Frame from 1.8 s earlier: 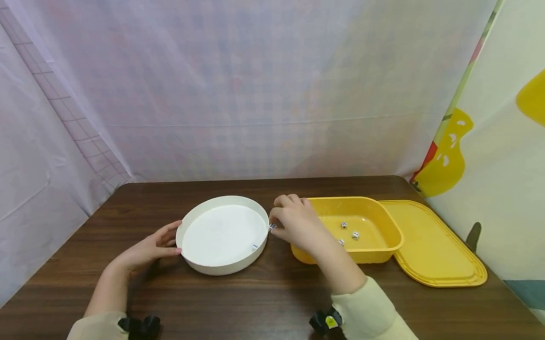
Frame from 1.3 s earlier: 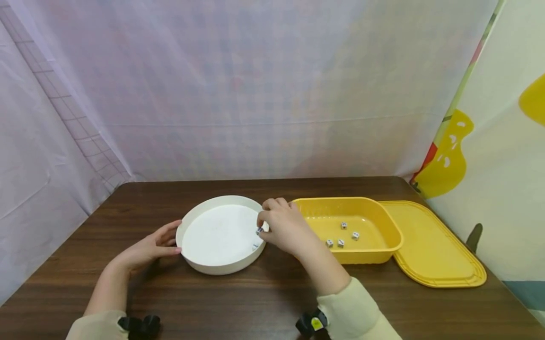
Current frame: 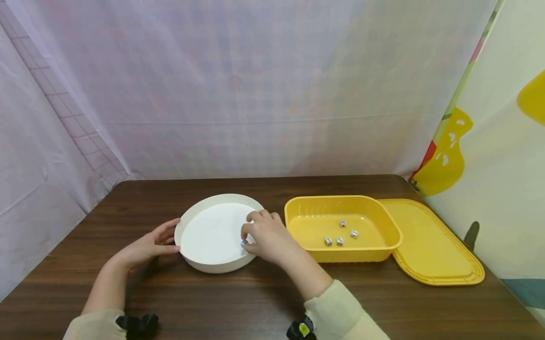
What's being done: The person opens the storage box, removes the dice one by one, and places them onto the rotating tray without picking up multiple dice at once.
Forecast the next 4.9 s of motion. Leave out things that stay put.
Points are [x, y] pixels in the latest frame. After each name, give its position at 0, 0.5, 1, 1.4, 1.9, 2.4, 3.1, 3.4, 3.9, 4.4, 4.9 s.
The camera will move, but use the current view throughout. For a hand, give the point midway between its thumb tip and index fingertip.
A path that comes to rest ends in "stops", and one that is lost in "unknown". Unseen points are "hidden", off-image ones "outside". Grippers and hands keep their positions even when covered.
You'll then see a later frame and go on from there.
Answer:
right hand: [252, 241] [253, 240] [260, 238] [269, 235] [283, 232] [296, 229] [316, 225] [324, 224] [333, 230] [333, 235] [333, 237]

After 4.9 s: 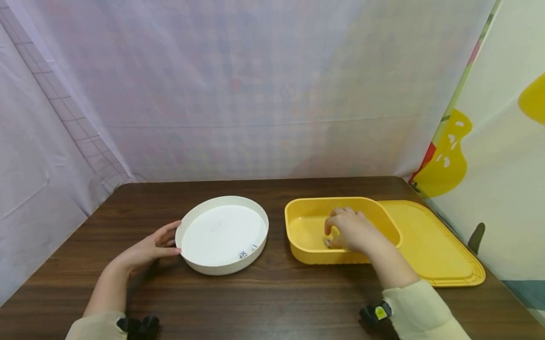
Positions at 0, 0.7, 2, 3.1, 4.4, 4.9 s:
small white die: [328, 244] [327, 243] [323, 232] [295, 228] [252, 234] [247, 239]
right hand: [334, 238] [336, 240] [329, 232] [301, 227] [262, 232] [257, 237]

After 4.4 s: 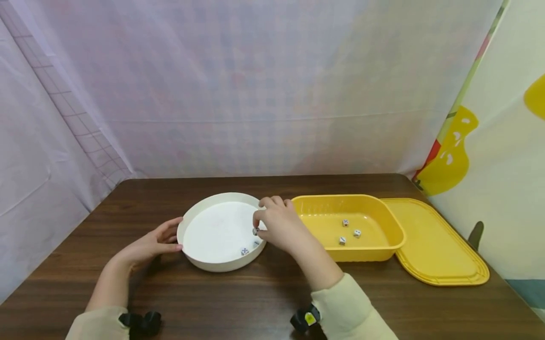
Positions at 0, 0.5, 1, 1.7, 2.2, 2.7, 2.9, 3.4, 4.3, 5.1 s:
small white die: [255, 231] [249, 237] [247, 240] [249, 248] stops
right hand: [264, 230] [260, 235] [257, 237] [257, 235] [258, 233] [266, 234] [270, 234] [279, 230] [309, 225] [335, 226]

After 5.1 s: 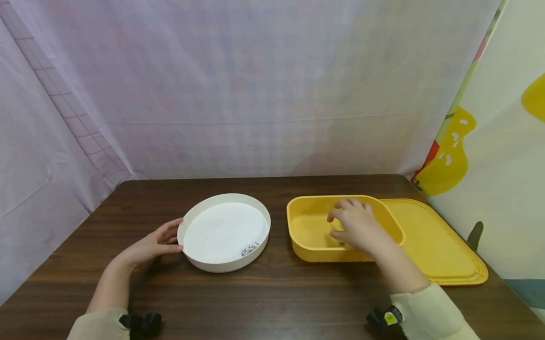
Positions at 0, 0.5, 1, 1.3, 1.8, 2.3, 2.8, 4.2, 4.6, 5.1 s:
small white die: [342, 244] [342, 244] [342, 244] [340, 241] [340, 241] [340, 239] [338, 235] [311, 229] [298, 229] [279, 228]
right hand: [335, 227] [344, 233] [346, 235] [346, 237] [347, 240] [347, 237] [344, 232] [317, 228] [305, 227] [288, 228]

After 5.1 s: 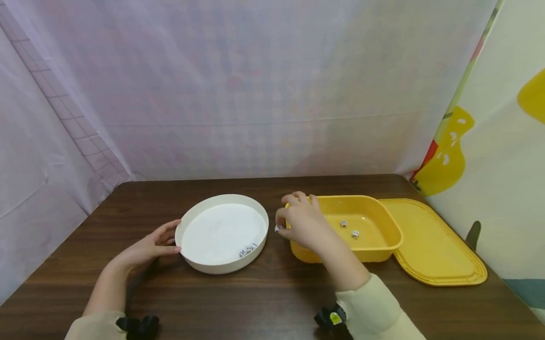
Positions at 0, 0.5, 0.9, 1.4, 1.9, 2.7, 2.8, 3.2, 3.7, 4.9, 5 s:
small white die: [277, 229] [265, 230] [259, 231] [258, 234] [260, 233] stops
right hand: [286, 228] [275, 228] [268, 230] [267, 233] [267, 232] [273, 231] [275, 230] [284, 228] [297, 225] [334, 218] [336, 218]

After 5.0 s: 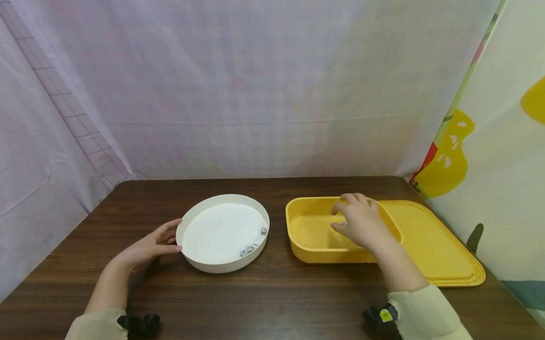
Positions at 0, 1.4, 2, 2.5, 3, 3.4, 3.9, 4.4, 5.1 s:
small white die: [344, 224] [344, 224] [345, 229] [343, 227] [337, 224] [331, 224] [321, 224] [305, 225] [276, 227]
right hand: [337, 219] [348, 226] [350, 232] [348, 228] [342, 223] [336, 224] [326, 225] [311, 226] [285, 226]

